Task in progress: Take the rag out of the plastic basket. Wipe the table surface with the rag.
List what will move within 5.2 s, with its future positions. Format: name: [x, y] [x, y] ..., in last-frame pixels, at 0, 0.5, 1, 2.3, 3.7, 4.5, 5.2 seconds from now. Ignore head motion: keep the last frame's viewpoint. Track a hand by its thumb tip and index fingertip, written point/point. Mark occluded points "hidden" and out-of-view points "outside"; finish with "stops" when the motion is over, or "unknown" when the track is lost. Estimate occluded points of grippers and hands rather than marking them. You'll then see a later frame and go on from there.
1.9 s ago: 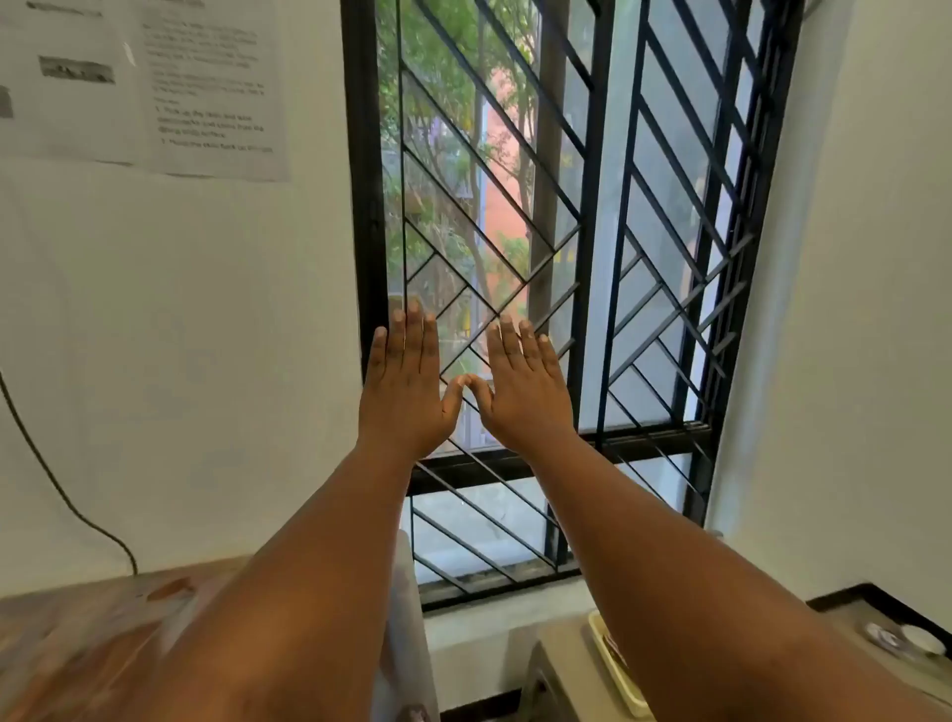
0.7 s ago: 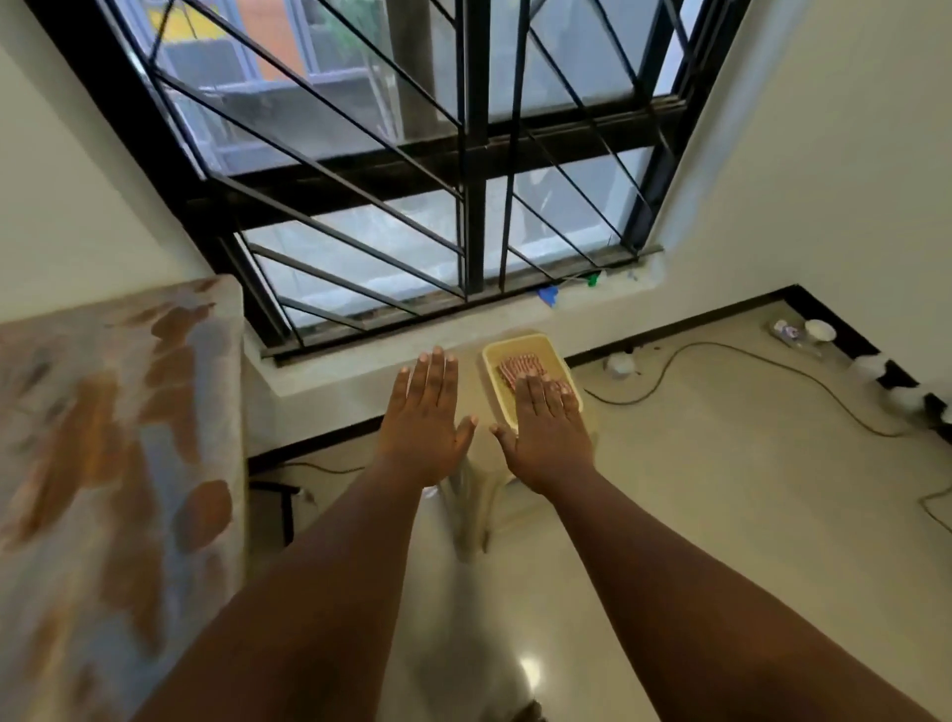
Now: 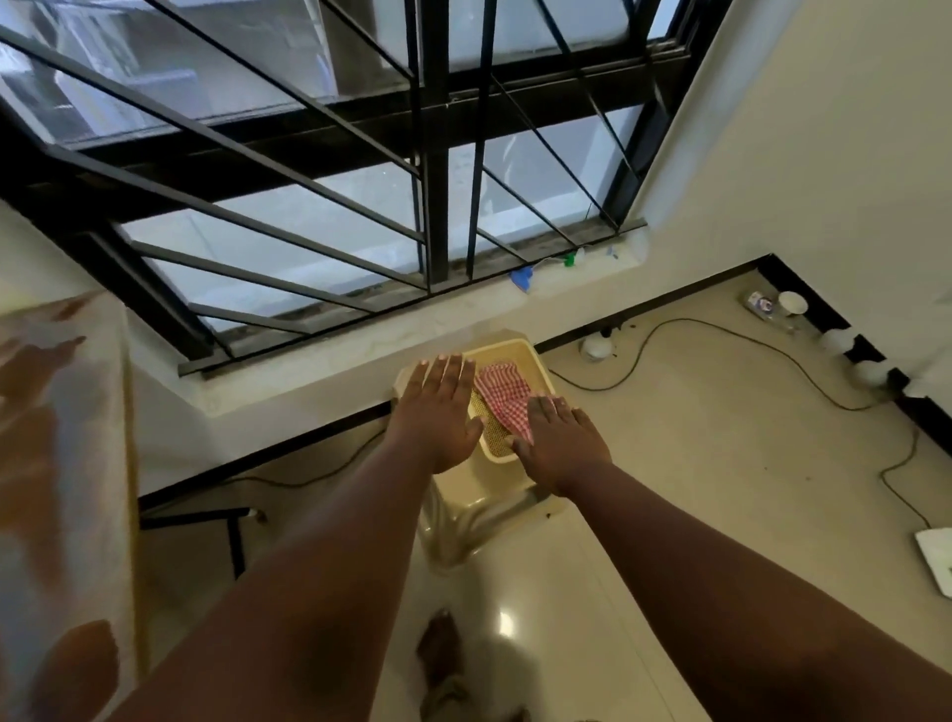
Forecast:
red and white checkered rag: [509, 397] [509, 397] [511, 394] [348, 652] outside outside outside
left hand: [484, 414]/[470, 354] [488, 413]/[479, 366] [484, 429]/[469, 389] [201, 638]/[143, 583] outside outside outside
right hand: [511, 435]/[531, 391] [502, 428]/[510, 394] [497, 422]/[507, 392] [314, 656]/[301, 655] outside outside outside

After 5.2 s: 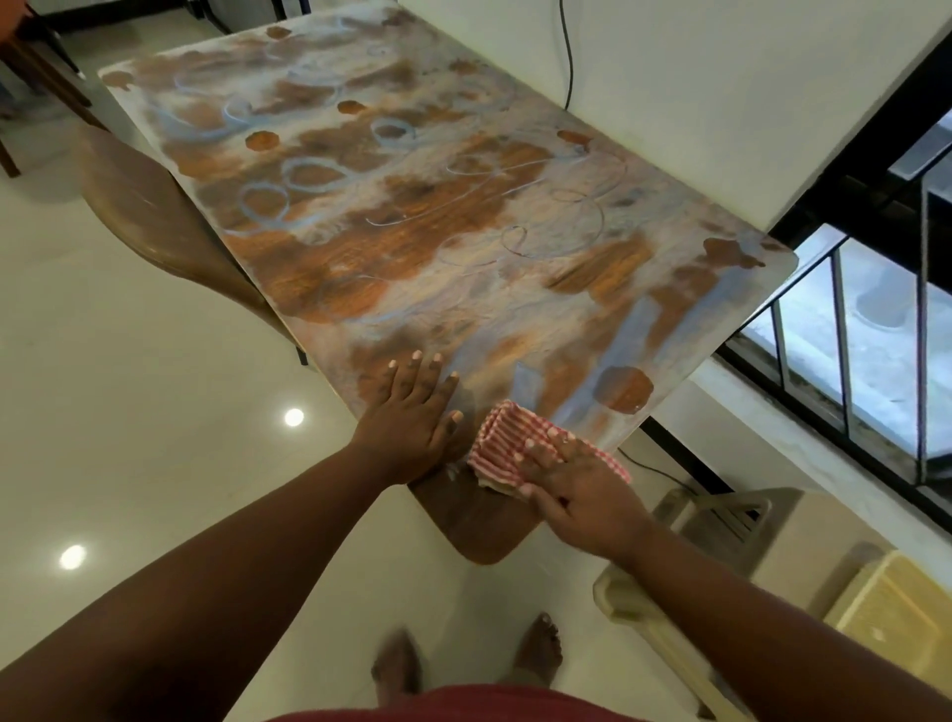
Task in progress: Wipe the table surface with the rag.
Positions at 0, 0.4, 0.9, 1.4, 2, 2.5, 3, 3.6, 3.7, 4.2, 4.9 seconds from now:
red and white checkered rag: [535, 454] [583, 445] [607, 435] [610, 409] [538, 460] [651, 371] [701, 337] [733, 302] [732, 292] [751, 267] [755, 252]
left hand: [457, 412]/[452, 366] [503, 397]/[495, 355] [534, 343]/[532, 304] [546, 335]/[542, 292] [543, 334]/[540, 294] [549, 335]/[542, 295] [578, 317]/[562, 276] [606, 291]/[592, 250] [606, 292]/[592, 251] stops
right hand: [527, 483]/[511, 455] [602, 466]/[581, 444] [624, 458]/[601, 441] [612, 441]/[595, 429] [521, 495]/[505, 485] [645, 391]/[637, 378] [698, 352]/[686, 341] [732, 314]/[725, 296] [720, 300]/[715, 291] [742, 271]/[753, 281] [745, 260]/[748, 271]

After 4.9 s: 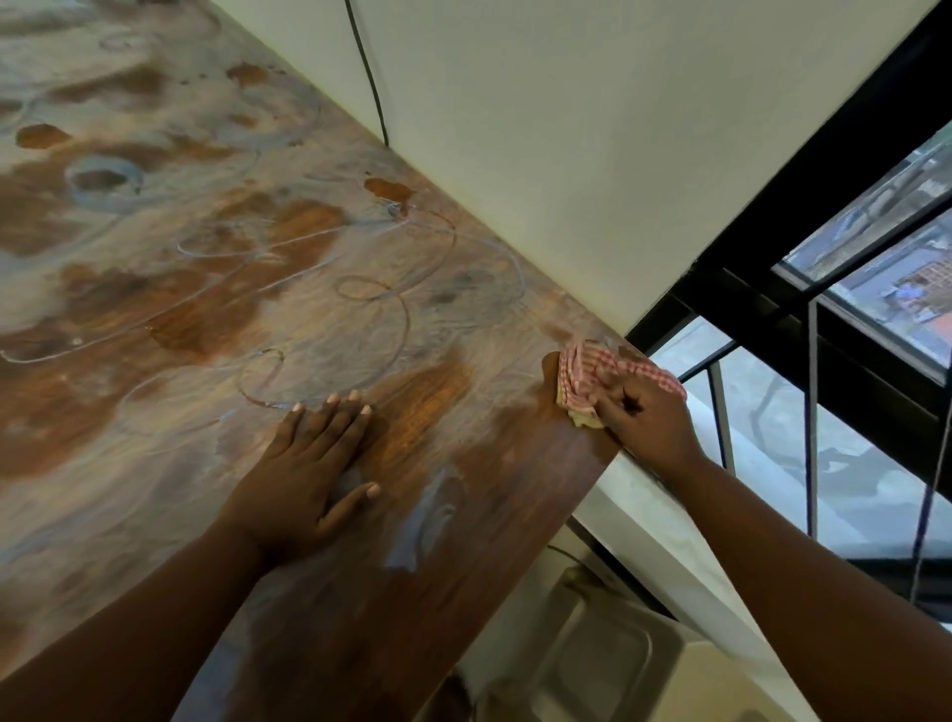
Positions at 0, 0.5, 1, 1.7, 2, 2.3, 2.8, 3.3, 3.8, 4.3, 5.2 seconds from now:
red and white checkered rag: [610, 380] [599, 385] [589, 434] [595, 351] [603, 366] [577, 327] [570, 356] [554, 394] [517, 466] [483, 568] [361, 663]
left hand: [376, 482]/[365, 407] [374, 482]/[363, 408] [373, 481]/[364, 406] [372, 484]/[363, 404] [372, 481]/[362, 399] [374, 482]/[363, 401] [373, 482]/[360, 399] [367, 479]/[360, 400] [351, 478]/[362, 403] [346, 477]/[365, 406] [355, 480]/[367, 413]
right hand: [597, 393]/[603, 404] [571, 399]/[571, 393] [565, 446]/[572, 459] [561, 341]/[560, 315] [577, 356]/[573, 330] [544, 313]/[548, 287] [529, 349]/[531, 317] [513, 389]/[511, 354] [480, 474]/[466, 432] [450, 589]/[433, 535] [278, 683]/[298, 602]

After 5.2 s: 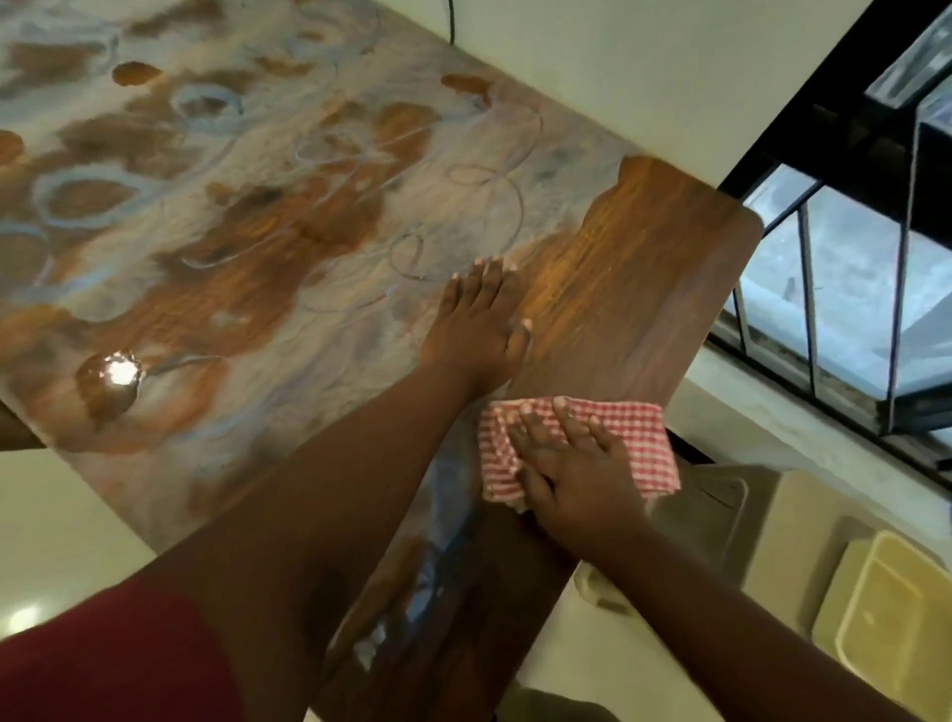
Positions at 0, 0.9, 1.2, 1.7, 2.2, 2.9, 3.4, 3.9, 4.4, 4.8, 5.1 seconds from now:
red and white checkered rag: [574, 450] [466, 666] [475, 583] [406, 682] [356, 698] [308, 610] [319, 583] [366, 561] [448, 486] [420, 467] [489, 373]
left hand: [524, 322]/[514, 271] [417, 396]/[418, 335] [397, 395]/[412, 342] [383, 391]/[411, 345] [382, 382]/[410, 342] [380, 381]/[408, 341] [382, 380]/[408, 342] [378, 372]/[409, 342] [374, 369]/[405, 343] [369, 373]/[403, 322] [409, 287]/[422, 238]
right hand: [515, 467]/[499, 422] [395, 721]/[397, 628] [409, 581]/[427, 508] [341, 678]/[376, 606] [280, 696]/[316, 626] [241, 591]/[288, 533] [250, 571]/[296, 510] [295, 586]/[301, 535] [380, 519]/[376, 480] [348, 508]/[357, 473] [431, 365]/[447, 325]

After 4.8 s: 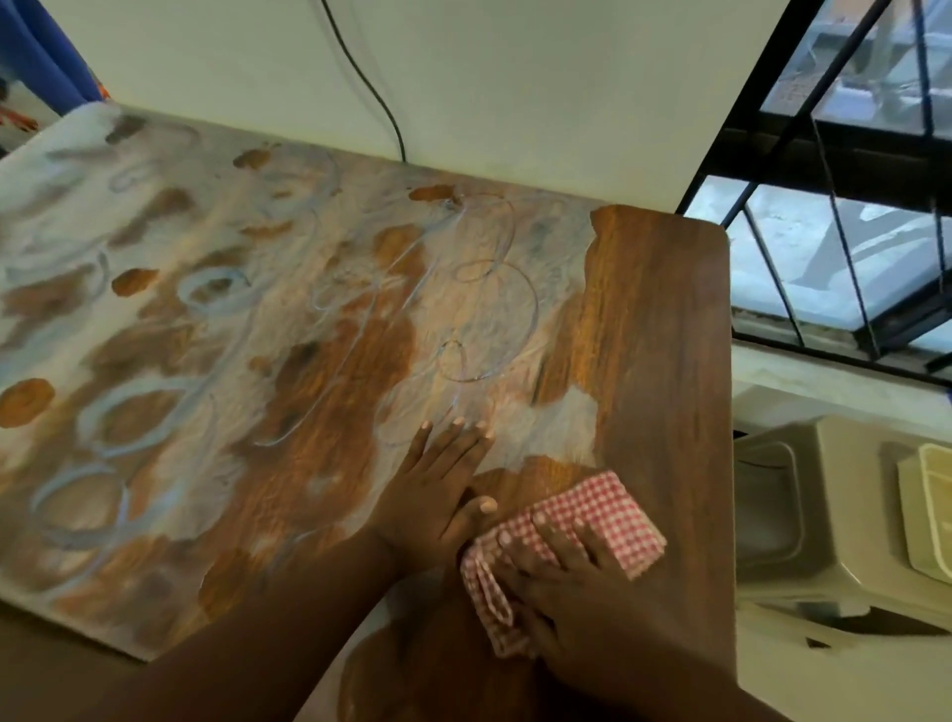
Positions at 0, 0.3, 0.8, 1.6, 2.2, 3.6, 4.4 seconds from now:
red and white checkered rag: [559, 557] [581, 446] [597, 416] [562, 341] [573, 272] [617, 220] [533, 208]
left hand: [491, 489]/[490, 429] [481, 395]/[466, 345] [495, 355]/[479, 313] [495, 352]/[484, 315] [499, 350]/[482, 303] [500, 350]/[484, 308] [503, 355]/[485, 312]
right hand: [519, 624]/[500, 585] [527, 457]/[520, 415] [546, 424]/[545, 384] [518, 357]/[511, 327] [528, 278]/[528, 256] [575, 217]/[583, 199] [484, 204]/[498, 184]

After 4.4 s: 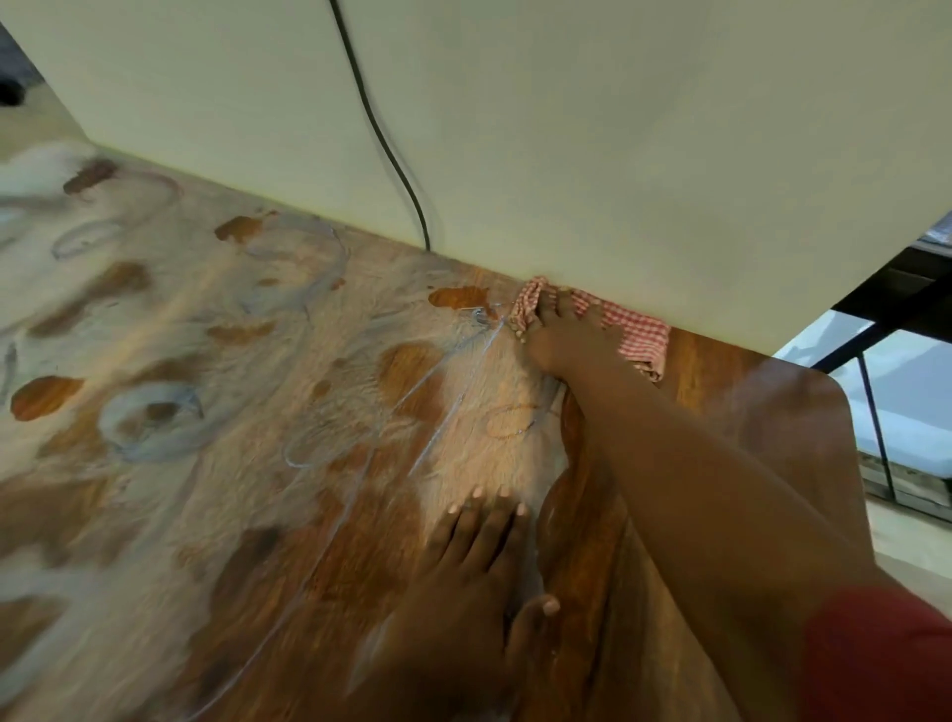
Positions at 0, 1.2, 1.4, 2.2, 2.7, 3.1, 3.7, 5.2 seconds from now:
red and white checkered rag: [589, 327] [588, 349] [556, 414] [581, 546] [568, 569] [590, 539] outside outside
left hand: [553, 593]/[526, 500] [554, 593]/[525, 495] [556, 598]/[520, 494] [509, 646]/[478, 540] [515, 660]/[470, 521] [512, 667]/[469, 519] [456, 703]/[445, 550] [207, 556]/[219, 489]
right hand: [528, 318]/[545, 289] [528, 353]/[537, 319] [501, 445]/[497, 389] [516, 576]/[512, 508] [488, 605]/[490, 527] [511, 540]/[527, 479] outside outside

